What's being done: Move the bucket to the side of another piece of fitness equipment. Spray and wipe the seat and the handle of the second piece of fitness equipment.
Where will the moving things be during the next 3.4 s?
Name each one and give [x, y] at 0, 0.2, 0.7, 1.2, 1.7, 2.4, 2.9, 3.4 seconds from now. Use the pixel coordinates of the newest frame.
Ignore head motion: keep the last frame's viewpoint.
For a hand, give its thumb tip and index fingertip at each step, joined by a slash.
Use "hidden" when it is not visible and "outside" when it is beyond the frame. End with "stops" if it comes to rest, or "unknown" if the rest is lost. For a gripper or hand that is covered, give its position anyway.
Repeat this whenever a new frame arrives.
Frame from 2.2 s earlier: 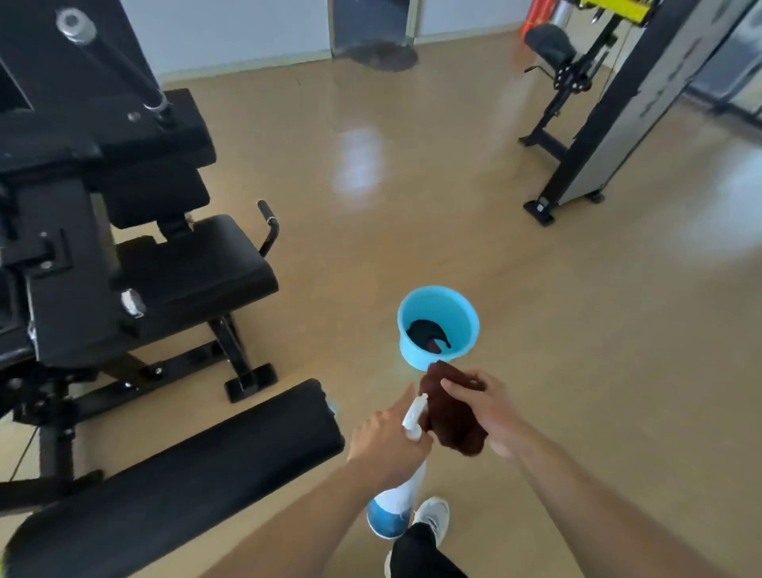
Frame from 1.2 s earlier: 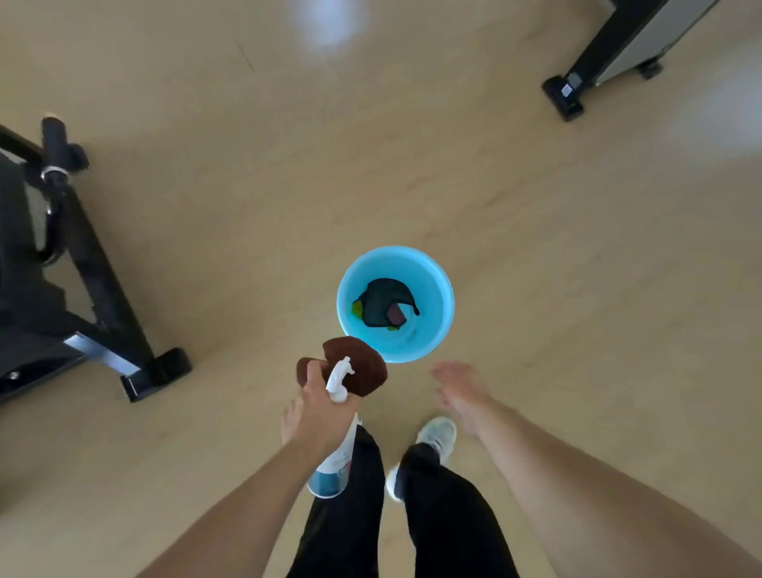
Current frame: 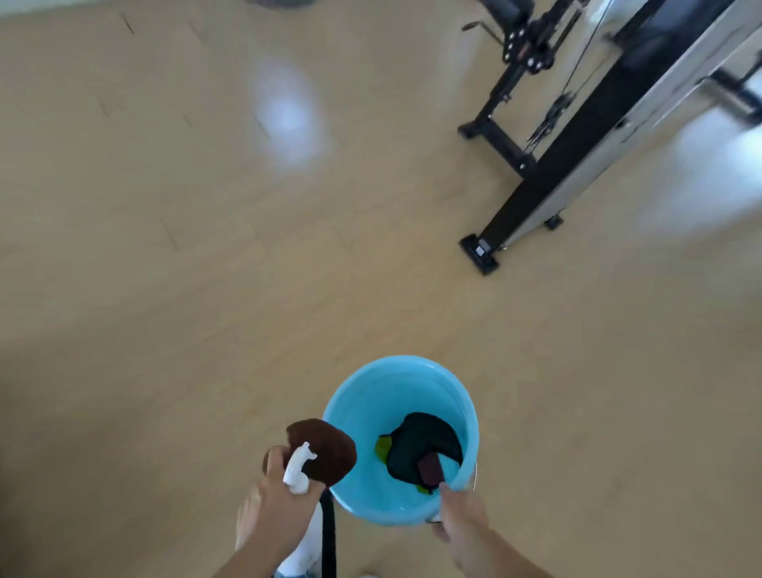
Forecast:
white and teal spray bottle: [305, 539] [331, 409] [396, 224] [421, 202] [407, 216] [468, 78] outside outside
brown cloth: [319, 450] [348, 339] [415, 188] [430, 180] [419, 203] [490, 71] outside outside
light blue plastic bucket: [401, 439] [440, 345] [465, 231] [468, 220] [467, 245] [468, 219] stops
left hand: [324, 490]/[311, 453] [350, 369]/[339, 348] [414, 203]/[401, 188] [429, 192]/[424, 186] [414, 209]/[411, 204] [482, 65]/[486, 67] outside outside
right hand: [438, 483]/[438, 501] [477, 387]/[478, 397] [492, 259]/[489, 262] [473, 244]/[473, 243] [459, 270]/[455, 276] [483, 61]/[482, 73] outside outside

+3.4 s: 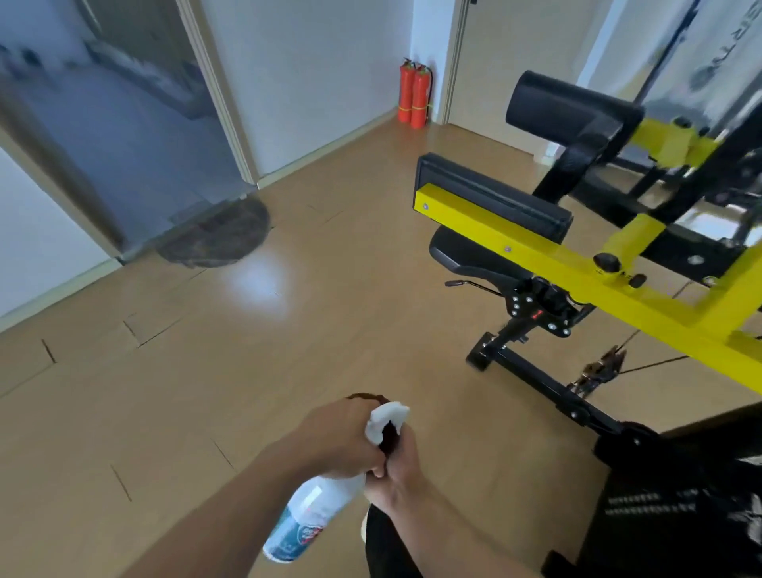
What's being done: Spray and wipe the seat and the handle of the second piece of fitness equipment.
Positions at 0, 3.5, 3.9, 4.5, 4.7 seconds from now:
white and teal spray bottle: [321, 498] [477, 140] [469, 151] [473, 154] [487, 142]
brown cloth: [387, 431] hidden hidden [506, 156] [569, 155]
left hand: [384, 462]/[394, 429] [511, 138]/[521, 140] [504, 152]/[512, 154] [503, 155]/[520, 159] [519, 139]/[528, 143]

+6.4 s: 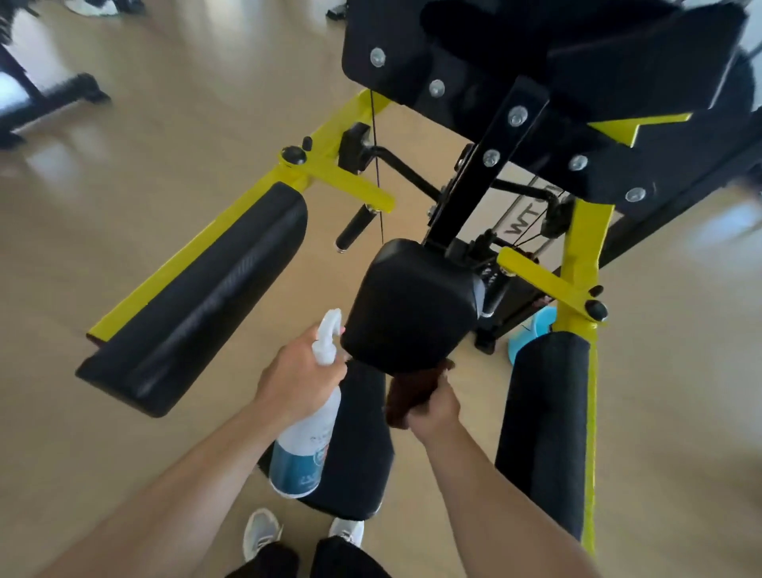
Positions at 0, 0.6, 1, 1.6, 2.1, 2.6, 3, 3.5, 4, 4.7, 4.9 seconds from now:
white and teal spray bottle: [310, 423] [322, 418] [313, 438] [304, 452] [344, 387] [345, 346] [330, 347] [317, 350] [313, 437] [327, 526] [302, 539]
brown cloth: [412, 391] [421, 278] [435, 264] [431, 370] [431, 326] [429, 361] [464, 322] [463, 291] [419, 423] [400, 475] [391, 492]
left hand: [343, 356]/[338, 337] [342, 350]/[340, 334] [321, 373]/[315, 350] [309, 389]/[305, 358] [365, 323]/[357, 317] [383, 300]/[376, 280] [379, 309]/[394, 263] [346, 304]/[339, 305] [345, 382]/[333, 353] [345, 467]/[342, 457] [321, 475]/[316, 468]
right hand: [442, 368]/[419, 366] [428, 269]/[423, 248] [354, 292]/[364, 276] [420, 408]/[411, 393] [456, 327]/[452, 314] [483, 319]/[462, 330] [501, 298]/[490, 287] [376, 246]/[389, 238] [459, 411]/[435, 398] [422, 450]/[421, 455] [416, 466]/[409, 474]

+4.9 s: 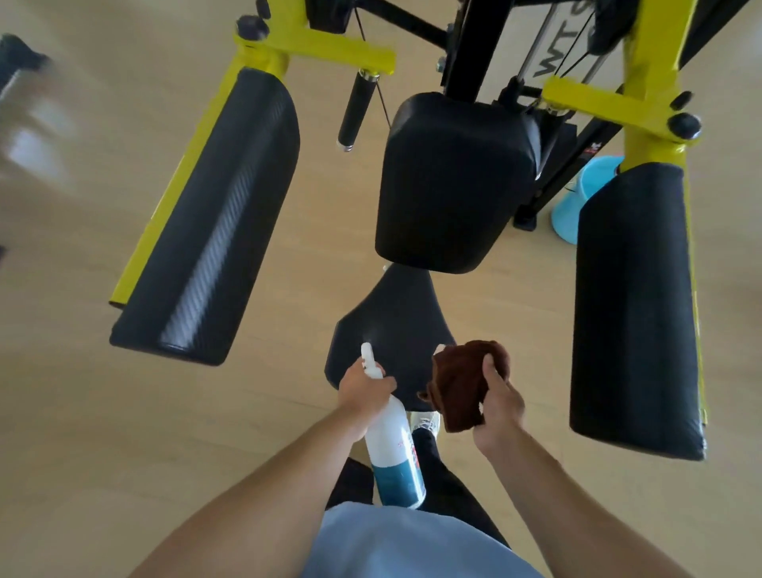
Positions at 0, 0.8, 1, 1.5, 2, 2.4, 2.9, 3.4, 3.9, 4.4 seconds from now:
white and teal spray bottle: [389, 439] [360, 475] [363, 472] [404, 512] [400, 501] [359, 473] [335, 430] [319, 381] [302, 385] [317, 389]
brown cloth: [464, 383] [471, 468] [472, 476] [498, 484] [497, 500] [483, 410] [421, 351] [366, 324] [370, 287] [409, 359]
left hand: [391, 382]/[384, 377] [360, 419]/[350, 404] [364, 417]/[356, 402] [431, 467]/[424, 452] [402, 444]/[395, 429] [375, 418]/[371, 378] [345, 383]/[336, 371] [325, 343]/[318, 343] [306, 350]/[302, 350] [327, 346]/[327, 331]
right hand: [484, 354]/[478, 363] [493, 457]/[492, 456] [496, 464]/[497, 464] [526, 474]/[521, 474] [523, 488]/[516, 488] [497, 399]/[501, 406] [390, 377]/[405, 349] [337, 357]/[337, 340] [340, 296]/[352, 302] [391, 385]/[399, 365]

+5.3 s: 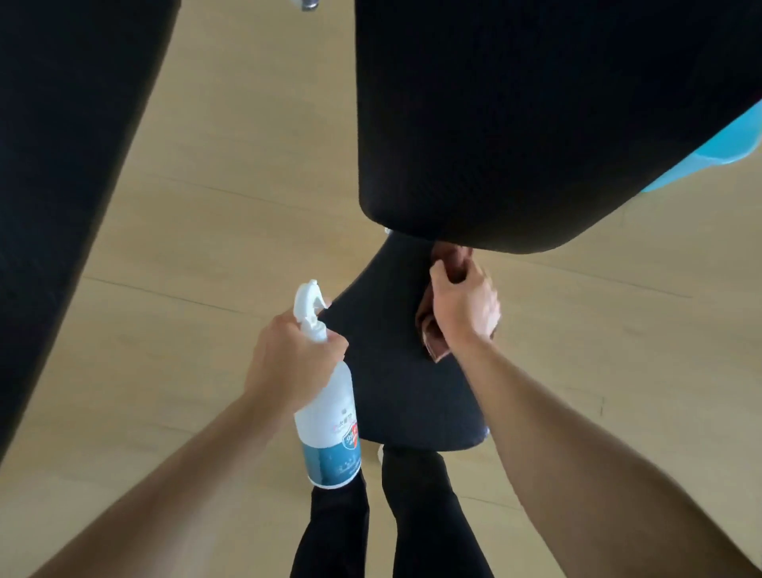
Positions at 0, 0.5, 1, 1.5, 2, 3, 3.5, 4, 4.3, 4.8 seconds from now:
white and teal spray bottle: [326, 405] [278, 428] [316, 471] [324, 456] [389, 358] [303, 444] [230, 512] outside [189, 547] outside
brown cloth: [443, 298] [337, 317] [495, 374] [478, 349] [460, 342] [380, 316] [341, 362] [431, 393] [369, 345] [340, 367]
left hand: [335, 337]/[330, 337] [267, 372]/[265, 355] [320, 408]/[320, 373] [340, 379]/[352, 349] [402, 307]/[404, 299] [296, 380]/[309, 396] [217, 449]/[213, 421] [134, 441]/[78, 355] [30, 369]/[29, 312] outside
right hand: [444, 263]/[452, 267] [291, 363]/[301, 349] [466, 399]/[482, 383] [446, 337]/[455, 318] [422, 362]/[442, 340] [358, 360]/[350, 328] [345, 416]/[337, 378] [487, 357]/[462, 374] [379, 279]/[367, 299] [335, 294]/[337, 323]

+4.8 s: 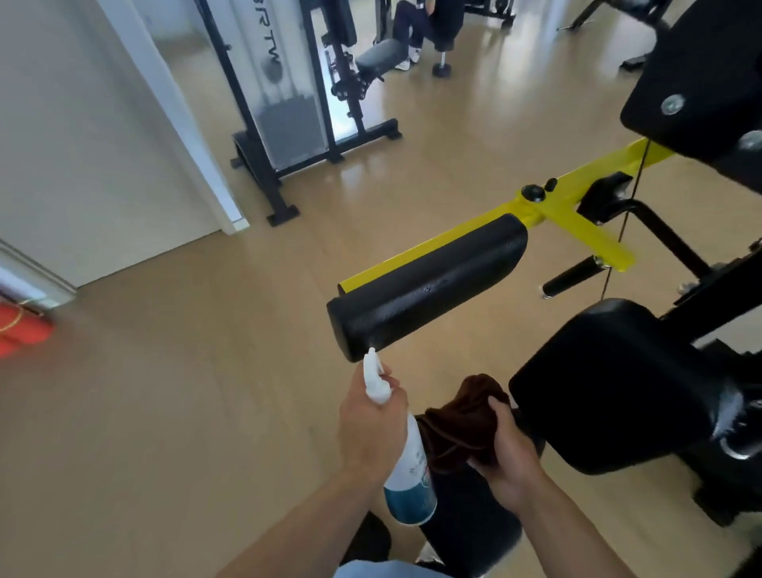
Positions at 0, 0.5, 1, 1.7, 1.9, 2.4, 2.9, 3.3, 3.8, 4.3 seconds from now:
white and teal spray bottle: [402, 455] [397, 488] [425, 446] [426, 406] [347, 354] [316, 384] [316, 382] [311, 383] [300, 381] [314, 375]
brown cloth: [464, 424] [451, 428] [477, 420] [481, 363] [489, 262] [397, 285] [446, 259] [486, 255] [384, 354] [437, 306]
left hand: [391, 385]/[390, 375] [389, 404]/[388, 397] [438, 368]/[441, 377] [452, 336]/[456, 315] [373, 288]/[369, 289] [330, 328]/[316, 344] [330, 329]/[321, 332] [326, 333]/[322, 324] [323, 330]/[310, 338] [332, 324]/[319, 335]
right hand: [484, 399]/[475, 410] [470, 401]/[457, 413] [490, 402]/[476, 408] [508, 351]/[499, 349] [470, 251]/[487, 242] [366, 327]/[364, 289] [415, 288]/[415, 267] [461, 275]/[473, 252] [433, 312]/[423, 316] [444, 290]/[457, 287]

